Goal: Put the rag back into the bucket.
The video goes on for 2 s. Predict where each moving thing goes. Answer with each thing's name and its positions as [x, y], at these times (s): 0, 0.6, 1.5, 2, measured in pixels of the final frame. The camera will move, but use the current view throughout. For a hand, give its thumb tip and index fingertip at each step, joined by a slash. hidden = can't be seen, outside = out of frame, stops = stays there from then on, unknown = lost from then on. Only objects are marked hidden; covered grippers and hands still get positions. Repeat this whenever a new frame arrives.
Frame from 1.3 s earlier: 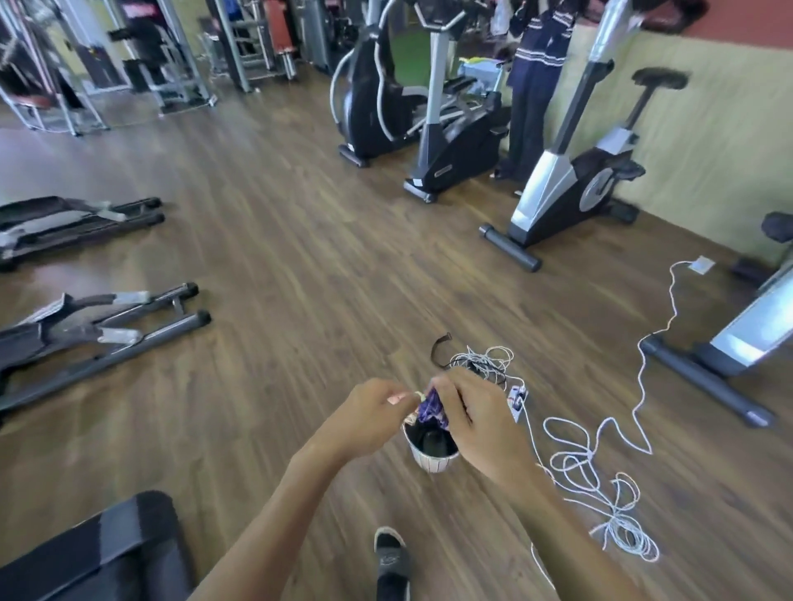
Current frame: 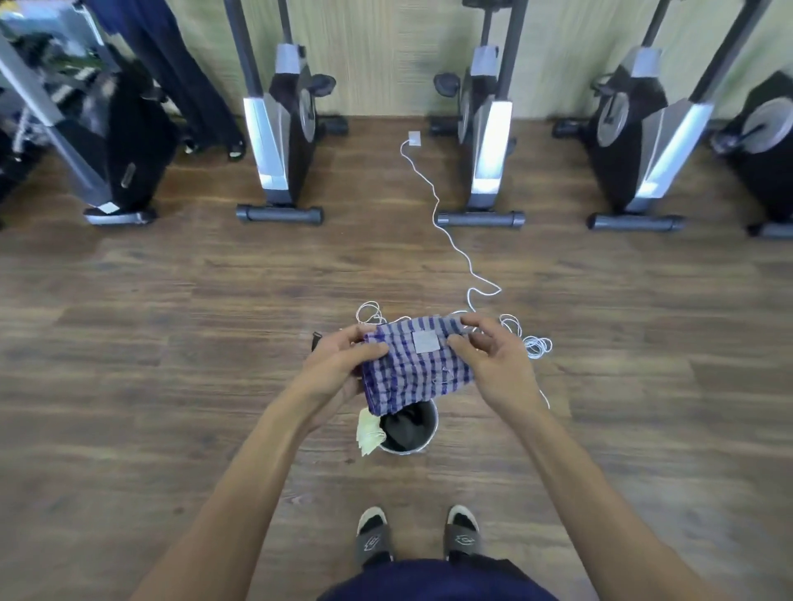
blue and white checkered rag: [416, 362] [443, 342] [415, 439] [416, 442]
left hand: [385, 350]/[390, 341] [442, 349]/[427, 307] [405, 435]/[402, 433] [412, 440]/[406, 443]
right hand: [451, 338]/[449, 322] [451, 305]/[436, 297] [430, 432]/[427, 429] [424, 442]/[420, 433]

